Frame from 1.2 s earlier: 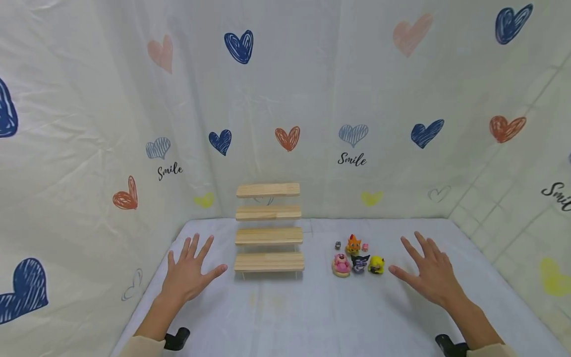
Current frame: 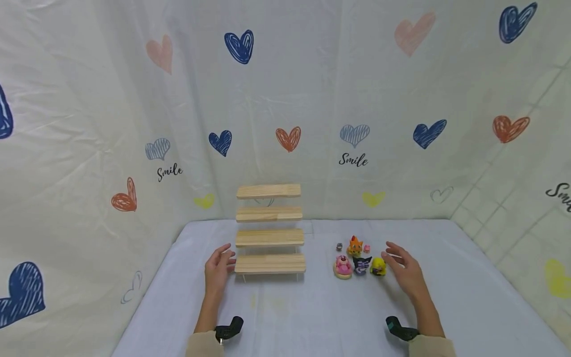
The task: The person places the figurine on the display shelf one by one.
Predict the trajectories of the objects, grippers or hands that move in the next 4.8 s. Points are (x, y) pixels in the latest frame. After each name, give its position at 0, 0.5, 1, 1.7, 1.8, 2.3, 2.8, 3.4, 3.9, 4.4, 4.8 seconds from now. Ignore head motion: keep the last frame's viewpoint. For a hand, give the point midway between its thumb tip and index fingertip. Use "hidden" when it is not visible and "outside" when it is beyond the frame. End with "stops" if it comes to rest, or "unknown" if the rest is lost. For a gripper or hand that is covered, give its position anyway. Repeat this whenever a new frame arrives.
yellow duck figurine: (378, 267) (378, 267) (378, 266) (379, 264) (380, 262) (381, 254) (371, 248) (343, 250) (316, 259) (292, 266) (277, 258)
left hand: (236, 248) (244, 256) stops
right hand: (393, 247) (388, 257) (384, 264) (387, 261) (388, 259) (389, 249) (378, 244) (351, 247) (322, 256) (298, 263) (283, 254)

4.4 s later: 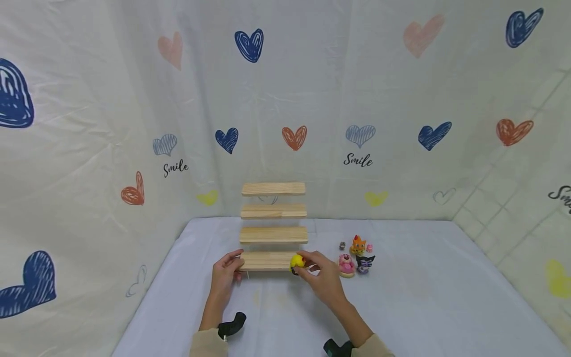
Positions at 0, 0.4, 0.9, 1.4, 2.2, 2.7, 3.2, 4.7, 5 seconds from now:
yellow duck figurine: (297, 264) (282, 255) (267, 235) (258, 230) stops
right hand: (303, 261) (288, 252) (272, 233) (263, 227) (259, 225) (259, 226) (259, 226) (359, 248) (371, 245)

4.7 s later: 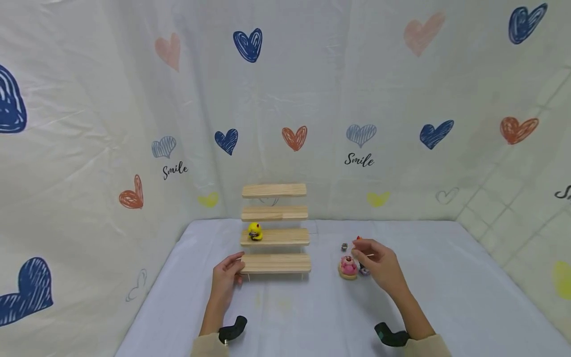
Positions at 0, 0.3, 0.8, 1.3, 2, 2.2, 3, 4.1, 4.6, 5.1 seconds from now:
purple figurine with black ears: (364, 270) (364, 270) (364, 270) (364, 270) (367, 265) (367, 265) (366, 264) (366, 258) (356, 255) (334, 260)
right hand: (361, 249) (374, 246) (381, 248) (378, 255) (375, 263) (374, 263) (374, 262) (373, 255) (364, 253) (342, 259)

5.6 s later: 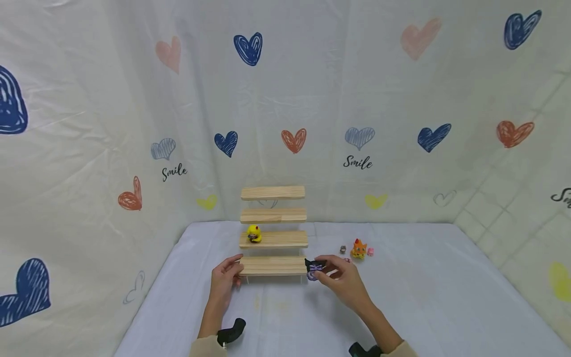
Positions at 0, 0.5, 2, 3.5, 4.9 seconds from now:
purple figurine with black ears: (314, 269) (297, 264) (276, 231) stops
right hand: (321, 268) (304, 263) (283, 229) (282, 230) (289, 232)

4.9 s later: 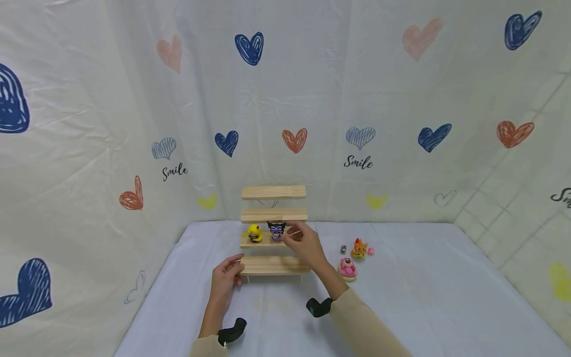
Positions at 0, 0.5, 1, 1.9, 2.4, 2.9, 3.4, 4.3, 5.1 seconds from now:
right hand: (290, 231) (316, 244) (342, 246) (361, 255) (360, 262) (357, 266) (356, 267) (358, 267) (354, 262)

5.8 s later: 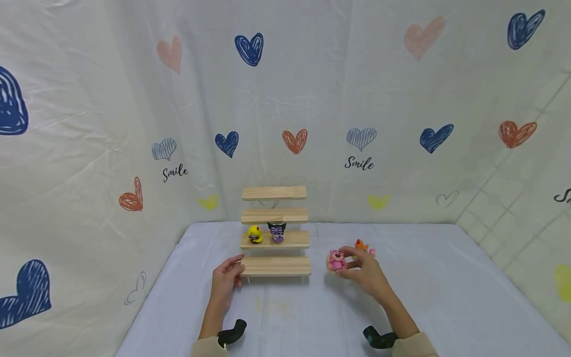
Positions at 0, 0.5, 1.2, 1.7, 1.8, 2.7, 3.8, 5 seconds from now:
pink bear figurine: (336, 261) (326, 259) (314, 249) (306, 241) (304, 239) (299, 236) stops
right hand: (345, 261) (334, 259) (321, 249) (314, 241) (312, 240) (307, 236) stops

